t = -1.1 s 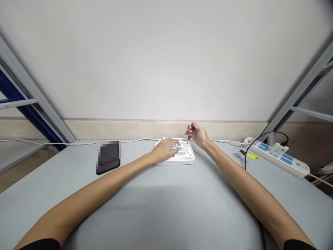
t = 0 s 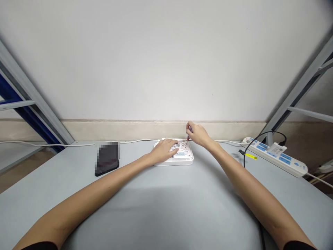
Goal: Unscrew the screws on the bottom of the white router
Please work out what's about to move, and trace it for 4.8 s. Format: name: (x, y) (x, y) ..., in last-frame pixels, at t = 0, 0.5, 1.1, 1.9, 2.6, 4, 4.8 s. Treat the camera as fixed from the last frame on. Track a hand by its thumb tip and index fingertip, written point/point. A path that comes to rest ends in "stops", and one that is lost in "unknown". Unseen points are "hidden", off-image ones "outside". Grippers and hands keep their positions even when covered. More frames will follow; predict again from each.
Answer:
right hand: (189, 130)/(186, 130) (189, 131)/(187, 131) (188, 129)/(187, 132) (189, 133)/(187, 131) (189, 133)/(186, 132) (188, 133)/(186, 132) (187, 136)/(189, 140)

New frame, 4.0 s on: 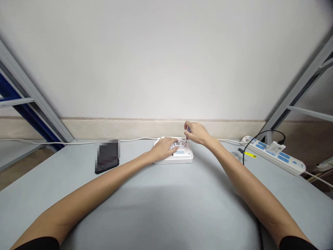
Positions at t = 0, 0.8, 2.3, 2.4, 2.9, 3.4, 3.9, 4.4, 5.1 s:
purple-handled screwdriver: (188, 133) (190, 131) (191, 130) (192, 129) (192, 128) (188, 128) (187, 129) (191, 126) (191, 127)
small dark screw: hidden hidden hidden hidden (187, 142) (179, 141) (179, 141) hidden hidden
left hand: (178, 147)/(179, 143) (178, 147)/(179, 142) (178, 147)/(179, 142) (178, 147)/(179, 142) (178, 147)/(179, 142) (180, 148)/(179, 145) (179, 146)/(178, 149) (156, 134)/(157, 137) (148, 147)/(149, 148)
right hand: (188, 131)/(186, 130) (187, 134)/(189, 139) (188, 133)/(188, 137) (189, 132)/(189, 136) (189, 132)/(189, 135) (183, 132)/(184, 137) (182, 133)/(182, 137) (186, 130)/(187, 134) (186, 132)/(187, 136)

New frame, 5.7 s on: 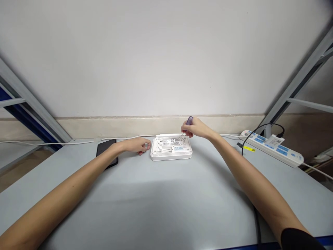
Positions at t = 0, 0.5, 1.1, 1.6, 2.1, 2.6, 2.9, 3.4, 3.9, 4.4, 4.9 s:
purple-handled screwdriver: (188, 124) (188, 125) (191, 132) (191, 134) (189, 137) (188, 138) (188, 141) stops
left hand: (144, 151)/(147, 150) (145, 150)/(145, 150) (172, 152)/(173, 146) (170, 154)/(173, 146) (171, 154)/(171, 149) (170, 154)/(170, 152) (170, 153)/(170, 152) (171, 148)/(171, 151) stops
right hand: (183, 129)/(184, 133) (183, 130)/(185, 134) (189, 140)/(190, 143) (186, 137)/(192, 143) (186, 136)/(191, 143) (183, 136)/(190, 143) (185, 136)/(190, 143) (189, 136)/(193, 141) (190, 136)/(190, 139) (189, 139)/(189, 142) (188, 138)/(186, 140)

